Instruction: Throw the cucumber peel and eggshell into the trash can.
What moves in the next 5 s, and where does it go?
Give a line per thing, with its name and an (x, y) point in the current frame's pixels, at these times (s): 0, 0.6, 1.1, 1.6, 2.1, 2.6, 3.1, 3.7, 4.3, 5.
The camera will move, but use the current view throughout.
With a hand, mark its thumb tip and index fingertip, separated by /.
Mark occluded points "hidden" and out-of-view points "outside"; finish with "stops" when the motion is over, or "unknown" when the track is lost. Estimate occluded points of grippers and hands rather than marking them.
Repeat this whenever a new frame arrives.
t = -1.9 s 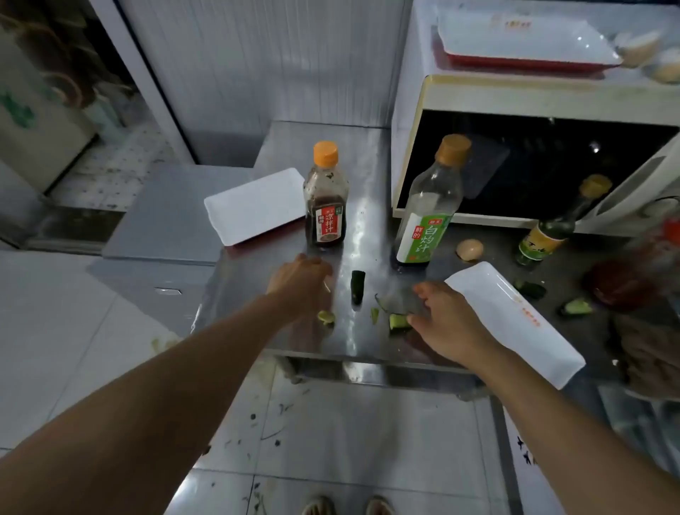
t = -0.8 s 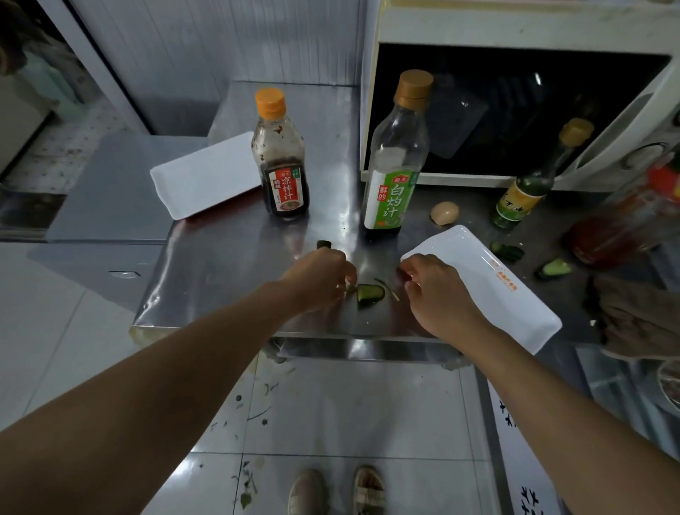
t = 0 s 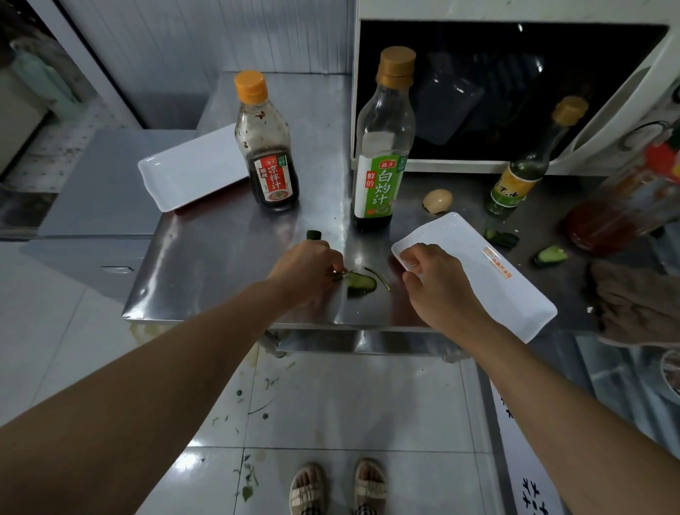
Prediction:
thin green vegetable stems: (341, 273) (342, 260) (347, 269) (379, 279) (384, 275) (347, 259) (335, 278) (329, 272) (275, 273) (285, 277)
left hand: (330, 274)/(343, 267) (326, 257)/(341, 248) (334, 253)/(339, 255) (376, 262)/(382, 260) (385, 267)/(391, 258) (340, 254)/(340, 255) (331, 272)/(328, 270) (321, 273)/(328, 270) (268, 264)/(274, 268) (282, 275)/(284, 269)
right hand: (406, 266)/(402, 248) (407, 262)/(406, 242) (407, 263)/(409, 244) (433, 263)/(427, 245) (435, 268)/(430, 250) (423, 263)/(416, 246) (403, 269)/(398, 257) (383, 275)/(377, 259) (368, 271)/(361, 258) (373, 272)/(367, 260)

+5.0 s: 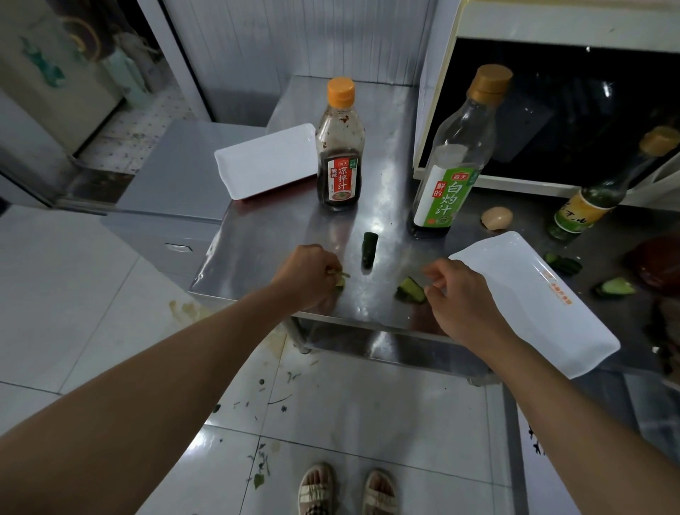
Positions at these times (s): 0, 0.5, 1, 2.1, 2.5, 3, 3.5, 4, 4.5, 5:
dark cucumber end piece: (369, 250) (369, 250) (369, 250) (368, 240) (369, 240) (367, 240) (381, 236) (495, 245) (670, 293) outside
cut cucumber chunk: (411, 290) (411, 290) (409, 287) (375, 246) (376, 244) (374, 242) (390, 239) (507, 253) outside outside
small pale cucumber scrap: (339, 281) (338, 280) (337, 277) (307, 245) (312, 241) (321, 237) (331, 230) (407, 218) (545, 244) hidden
thin green vegetable stems: (340, 274) (342, 277) (342, 279) (318, 245) (321, 243) (330, 240) (342, 234) (419, 224) (555, 252) (561, 255)
left hand: (339, 271)/(339, 267) (342, 286)/(343, 268) (343, 276)/(345, 265) (310, 242)/(320, 236) (314, 242)/(323, 235) (323, 237)/(333, 230) (335, 230)/(343, 225) (411, 217)/(420, 215) (548, 244)/(559, 232) (605, 259)/(606, 252)
right hand: (430, 280)/(424, 268) (428, 280)/(425, 265) (414, 291)/(417, 263) (367, 246)/(375, 234) (372, 250)/(380, 233) (369, 242)/(379, 227) (390, 244)/(388, 232) (495, 258)/(505, 236) outside outside

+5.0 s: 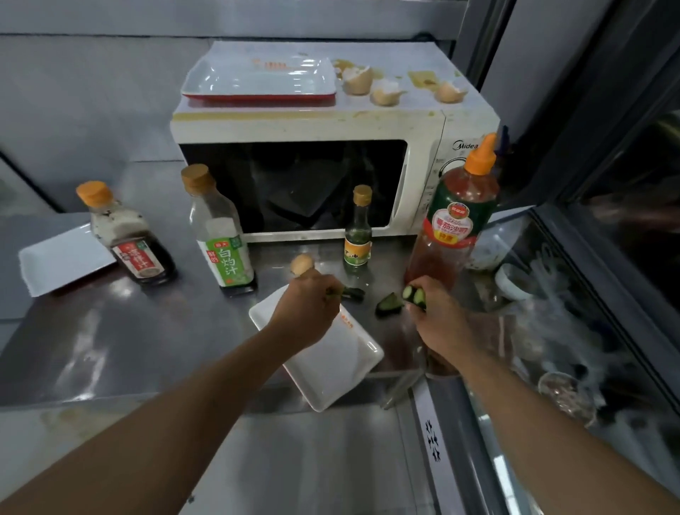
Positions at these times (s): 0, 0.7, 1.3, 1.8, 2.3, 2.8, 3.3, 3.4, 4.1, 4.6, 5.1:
dark cucumber end piece: (408, 292) (382, 306) (387, 290) (395, 286) (397, 288) (397, 288) (396, 289) (396, 288) (402, 260) (422, 227) (463, 260)
cut cucumber chunk: (419, 297) (391, 310) (396, 298) (404, 295) (406, 297) (407, 297) (406, 297) (406, 296) (414, 269) (438, 239) (481, 280)
cut cucumber chunk: (389, 305) (379, 314) (381, 294) (389, 290) (391, 292) (392, 292) (390, 293) (391, 291) (395, 264) (412, 233) (447, 265)
dark green cucumber peel: (354, 294) (354, 294) (354, 294) (354, 294) (356, 297) (356, 296) (357, 292) (357, 290) (353, 263) (356, 232) (366, 231)
thin green vegetable stems: (303, 295) (336, 292) (338, 285) hidden hidden hidden hidden hidden hidden hidden hidden
left hand: (334, 291)/(341, 284) (334, 291)/(340, 284) (339, 284)/(342, 276) (351, 283)/(357, 277) (351, 294)/(357, 283) (353, 297)/(359, 286) (355, 293)/(361, 281) (356, 289)/(362, 277) (356, 266)/(359, 252) (358, 238)/(361, 218) (368, 241)/(378, 218)
right hand: (408, 301)/(407, 286) (392, 316)/(379, 294) (387, 299)/(385, 285) (393, 293)/(392, 280) (395, 295)/(394, 283) (397, 296)/(395, 285) (395, 297)/(394, 285) (396, 295)/(395, 284) (401, 268)/(399, 256) (424, 246)/(416, 229) (468, 286)/(461, 251)

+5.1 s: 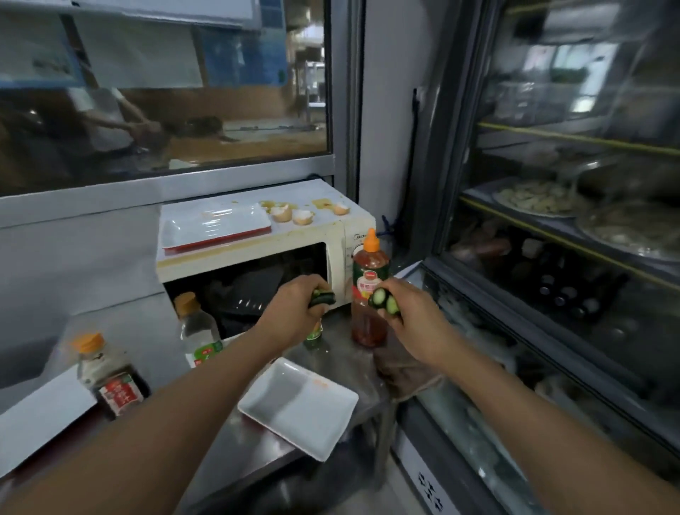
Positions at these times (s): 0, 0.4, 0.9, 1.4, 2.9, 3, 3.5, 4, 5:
dark cucumber end piece: (379, 297) (440, 391) hidden hidden hidden hidden hidden hidden hidden
cut cucumber chunk: (392, 305) (456, 409) hidden hidden hidden hidden hidden hidden hidden
cut cucumber chunk: (373, 303) (429, 395) hidden hidden hidden hidden hidden hidden hidden
dark green cucumber peel: (323, 298) (369, 358) outside hidden hidden hidden hidden hidden hidden
left hand: (326, 304)/(327, 289) (369, 366)/(381, 351) outside unknown
right hand: (387, 310)/(377, 293) (443, 410)/(438, 385) unknown

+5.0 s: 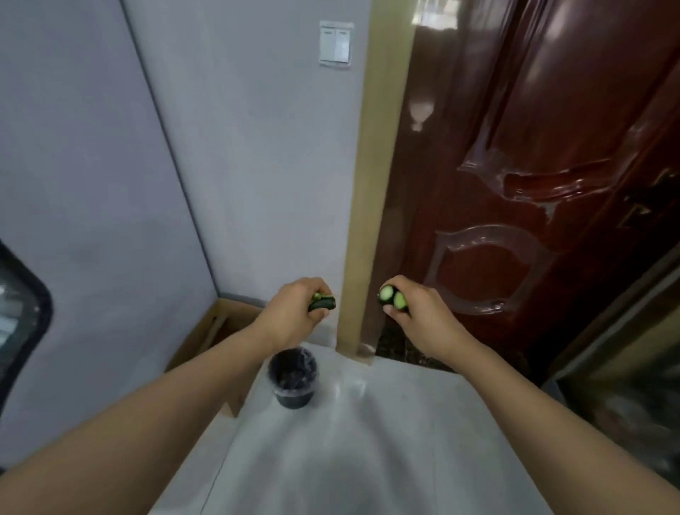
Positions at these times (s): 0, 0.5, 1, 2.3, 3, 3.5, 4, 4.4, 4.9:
dark cucumber end piece: (387, 293) (343, 232) (292, 225) (289, 334) (289, 368) hidden hidden hidden hidden
cut cucumber chunk: (399, 301) (353, 235) (301, 225) (294, 331) (292, 365) hidden hidden hidden hidden
cut cucumber chunk: (381, 298) (340, 236) (291, 230) (291, 337) hidden hidden hidden hidden hidden
dark green cucumber peel: (323, 304) (301, 245) (267, 243) (284, 351) (286, 375) hidden hidden hidden hidden
left hand: (327, 305)/(328, 295) (304, 246)/(305, 241) (272, 242)/(268, 238) (286, 350)/(282, 349) (288, 376)/(283, 373) (291, 374)/(282, 368) (280, 337)/(268, 332) (256, 302)/(244, 295) (232, 271)/(207, 265)
right hand: (385, 303)/(383, 292) (343, 237)/(341, 231) (294, 228)/(291, 224) (292, 337)/(287, 334) (293, 369)/(288, 367) (302, 368)/(287, 361) (299, 325)/(283, 319) (287, 282)/(267, 277) (263, 245)/(235, 239)

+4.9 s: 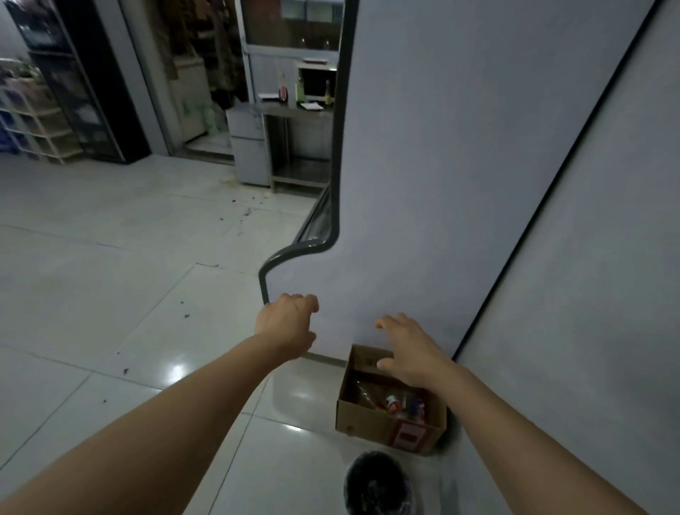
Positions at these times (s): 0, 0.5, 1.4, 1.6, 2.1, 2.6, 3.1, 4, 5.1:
left hand: (314, 328)/(315, 301) (190, 274)/(189, 249) (94, 172)/(100, 157) (112, 152)/(114, 138) (145, 122)/(148, 112) (165, 98)/(169, 90) (209, 86)/(212, 79) (249, 72)/(252, 67) (290, 78)/(293, 75)
right hand: (376, 356)/(374, 319) (237, 280)/(246, 240) (130, 170)/(145, 145) (144, 151)/(157, 129) (169, 125)/(180, 107) (182, 100)/(194, 85) (223, 85)/(232, 74) (260, 71)/(269, 63) (301, 78)/(308, 74)

